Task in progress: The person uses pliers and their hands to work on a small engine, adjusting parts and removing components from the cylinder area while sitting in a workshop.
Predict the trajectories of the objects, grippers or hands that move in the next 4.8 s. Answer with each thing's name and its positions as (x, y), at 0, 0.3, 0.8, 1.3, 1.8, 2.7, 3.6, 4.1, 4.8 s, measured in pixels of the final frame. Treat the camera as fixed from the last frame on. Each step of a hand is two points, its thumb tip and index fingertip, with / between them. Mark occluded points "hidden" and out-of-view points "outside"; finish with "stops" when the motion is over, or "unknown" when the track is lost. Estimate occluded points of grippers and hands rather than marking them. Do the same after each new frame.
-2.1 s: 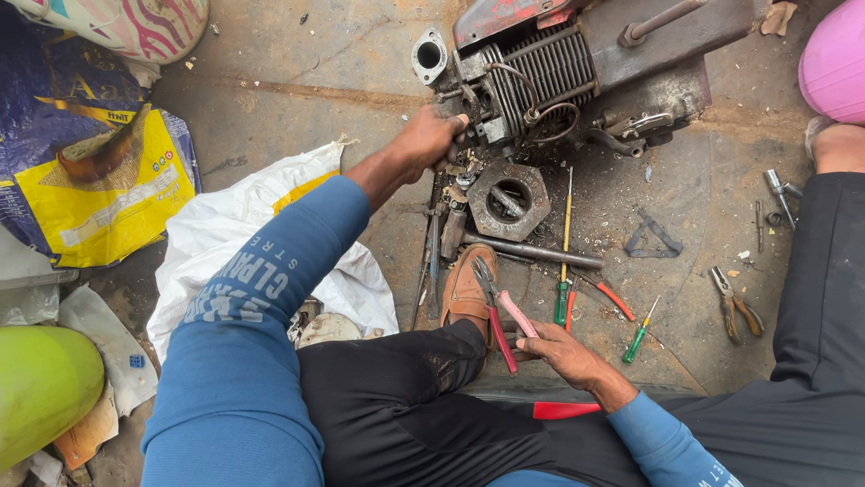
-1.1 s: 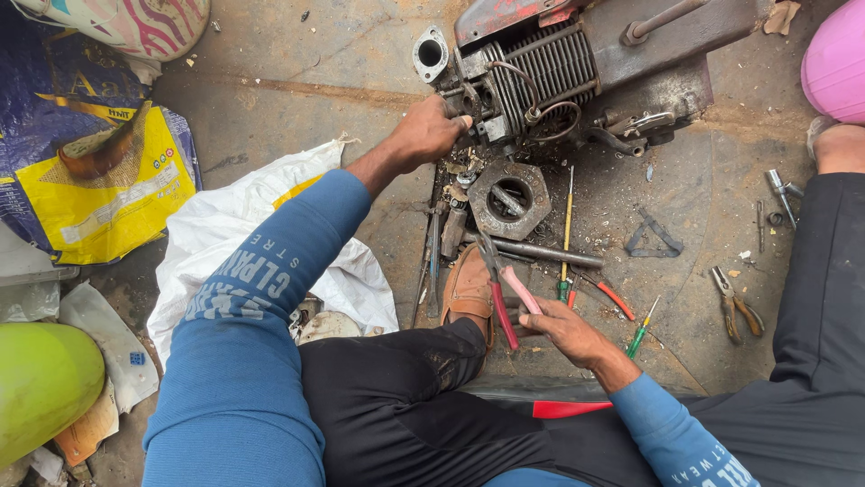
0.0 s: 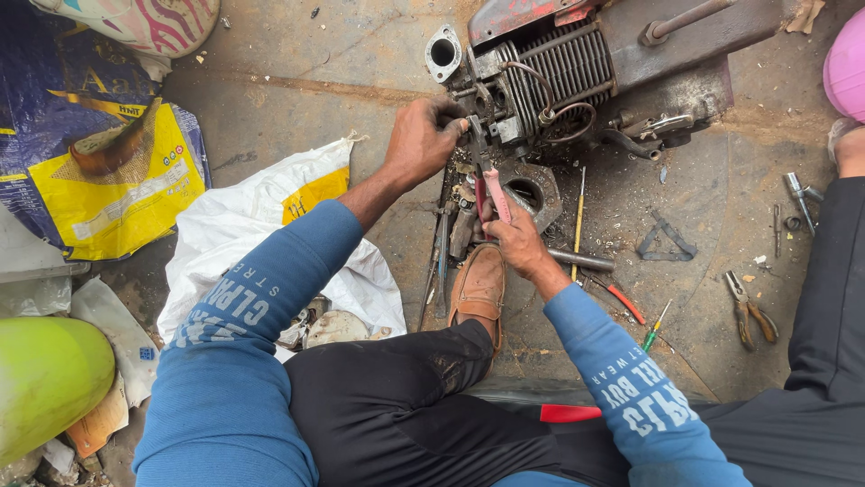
pliers with pink and red handles: (487, 180) (513, 160) (487, 169) (500, 165) (535, 164) (473, 59) hidden hidden (560, 272)
left hand: (462, 124)/(462, 114) (463, 120)/(458, 119) (461, 120)/(456, 124) (443, 135)/(452, 115) (507, 160)/(523, 121) (437, 119)/(430, 89) (527, 182)/(546, 128) unknown
right hand: (490, 228)/(487, 219) (541, 203)/(537, 194) (492, 225)/(488, 210) (507, 205)/(514, 196) (530, 159)/(542, 162) outside (565, 146)/(567, 149) (817, 108)/(809, 112) (608, 277)/(601, 284)

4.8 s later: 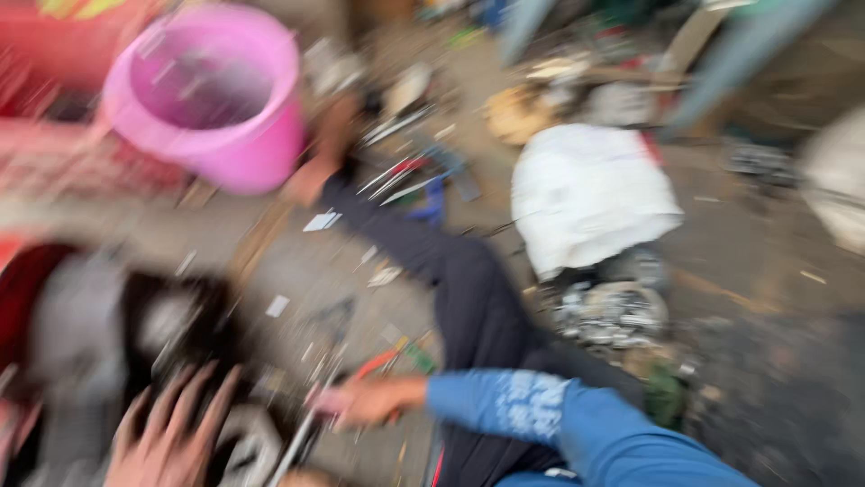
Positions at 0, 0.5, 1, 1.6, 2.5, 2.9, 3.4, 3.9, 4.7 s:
pliers with pink and red handles: (324, 400) (346, 389) (367, 383) (381, 400) stops
small engine with red cover: (74, 352) (74, 352) (74, 352) (74, 352) (74, 352) (50, 325) (63, 330) (67, 324) (54, 325)
left hand: (209, 410)/(227, 352) outside/(293, 470) outside outside outside/(53, 472) outside/(37, 466) outside/(50, 475) outside/(53, 479) outside/(41, 477)
right hand: (343, 363)/(351, 368) (371, 386)/(361, 374) (399, 394)/(385, 375) (265, 271)/(267, 283) (223, 220)/(230, 227) (190, 220)/(200, 222) (182, 225)/(203, 241) (183, 223)/(204, 245) (233, 262)/(229, 286)

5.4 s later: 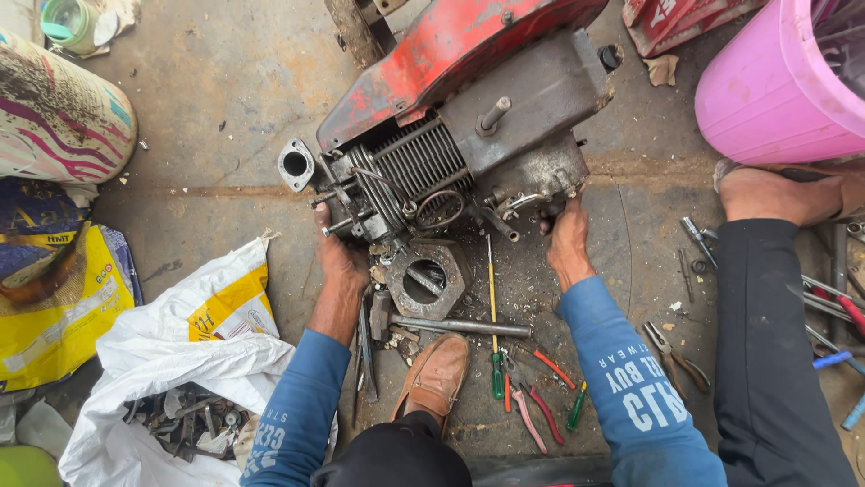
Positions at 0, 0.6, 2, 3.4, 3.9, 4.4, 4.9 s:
pliers with pink and red handles: (524, 402) (524, 402) (524, 402) (506, 424) (491, 436) (471, 473) (444, 460)
small engine with red cover: (456, 124) (457, 117) (515, 256) (523, 338) stops
left hand: (321, 207)/(342, 199) (322, 210)/(342, 208) (364, 345)/(375, 339) (319, 96)/(305, 74) (193, 371)/(174, 331) (337, 438)/(338, 401) (379, 431)/(363, 424)
right hand: (573, 195)/(554, 201) (575, 197)/(557, 201) (592, 350)/(578, 350) (516, 446)/(515, 440) (476, 445)/(473, 437) outside outside

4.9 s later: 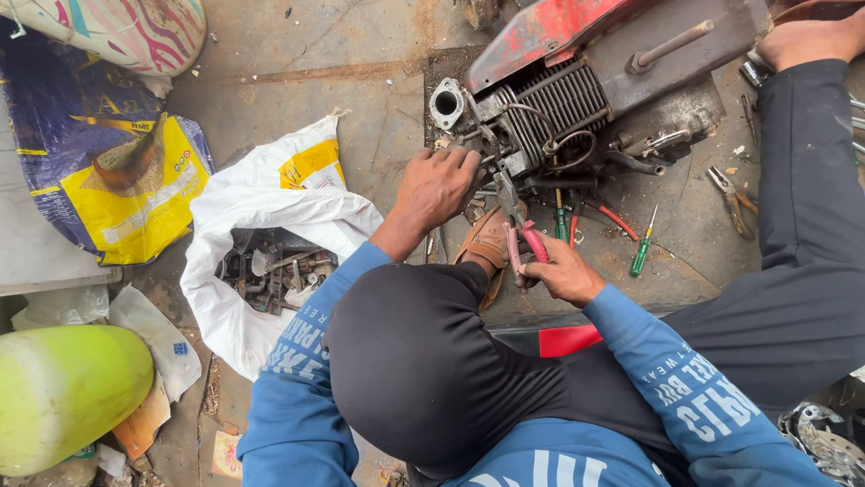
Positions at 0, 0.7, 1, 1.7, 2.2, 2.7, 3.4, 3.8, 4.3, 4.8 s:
pliers with pink and red handles: (520, 227) (502, 224) (505, 218) (488, 211) (513, 210) (504, 214) (482, 207) (516, 214) (493, 211) (515, 211)
left hand: (478, 174)/(466, 166) (479, 184)/(474, 166) (480, 180)/(470, 170) (481, 173)/(463, 176) (478, 172)/(465, 173) (478, 180)/(459, 180) (474, 164)/(471, 194) (481, 180)/(460, 191) (466, 186)/(463, 179) (480, 167)/(464, 184)
right hand: (523, 268)/(510, 252) (498, 248)/(499, 224) (501, 245)/(495, 234) (479, 235)/(480, 218) (509, 238)/(503, 236) (496, 235)/(492, 225) (471, 225)/(471, 214) (518, 233)/(519, 234) (481, 229)/(484, 220) (513, 240)/(506, 237)

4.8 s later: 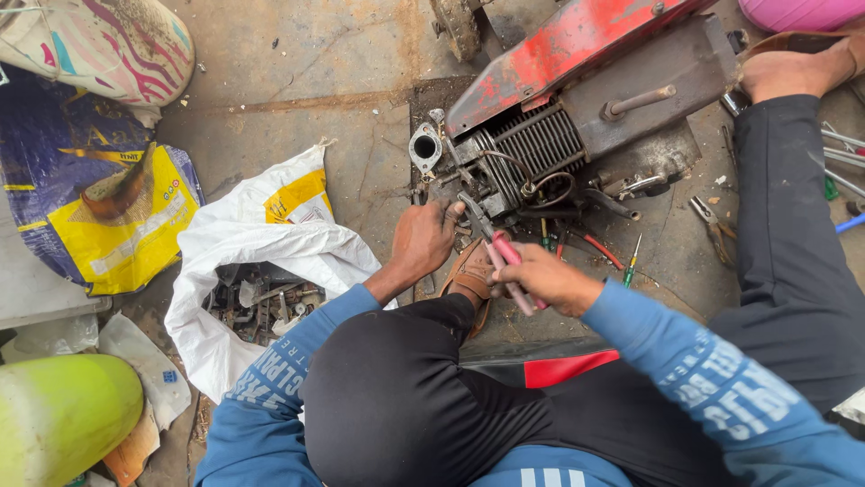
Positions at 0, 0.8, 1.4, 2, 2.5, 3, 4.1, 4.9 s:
pliers with pink and red handles: (499, 246) (500, 252) (480, 242) (482, 251) (480, 245) (495, 270) (477, 247) (498, 249)
left hand: (462, 205)/(448, 220) (462, 214)/(446, 226) (452, 220)/(440, 218) (452, 220)/(442, 211) (455, 216)/(439, 217) (464, 217)/(450, 215) (465, 220)/(443, 223) (452, 225)/(439, 222)
right hand: (496, 276)/(490, 272) (498, 279)/(501, 275) (473, 262)/(478, 257) (472, 274)/(473, 266) (472, 266)/(472, 258) (491, 297)/(490, 286) (471, 269)/(471, 254) (495, 278)/(491, 271)

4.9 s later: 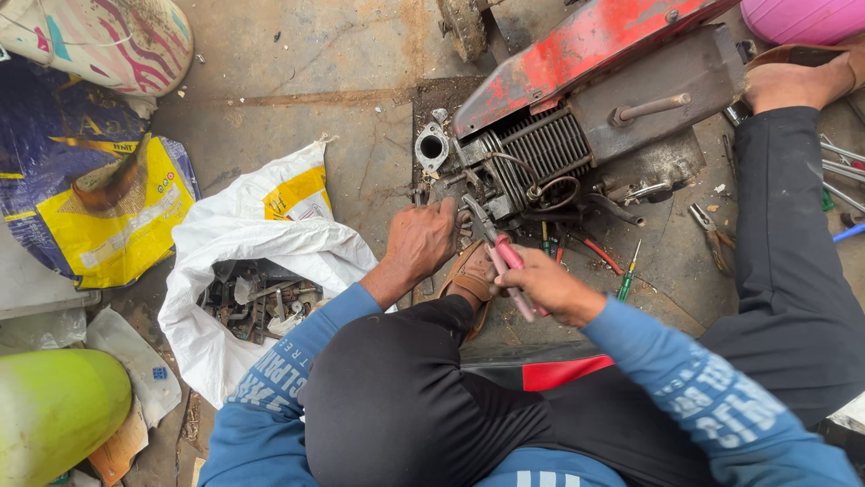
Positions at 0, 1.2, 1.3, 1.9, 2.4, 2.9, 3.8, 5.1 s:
pliers with pink and red handles: (500, 249) (470, 238) (470, 235) (507, 251) (472, 238) (507, 236) (485, 246) (506, 245)
left hand: (454, 222)/(441, 219) (463, 204)/(456, 230) (462, 203)/(452, 233) (468, 218)/(450, 225) (457, 229)/(443, 220) (463, 210)/(446, 226) (452, 225)/(444, 222) (460, 205)/(453, 238)
right hand: (496, 279)/(492, 271) (458, 260)/(456, 249) (455, 255)/(456, 247) (503, 276)/(508, 283) (459, 259)/(459, 254) (503, 251)/(518, 266) (473, 263)/(474, 272) (500, 263)/(511, 278)

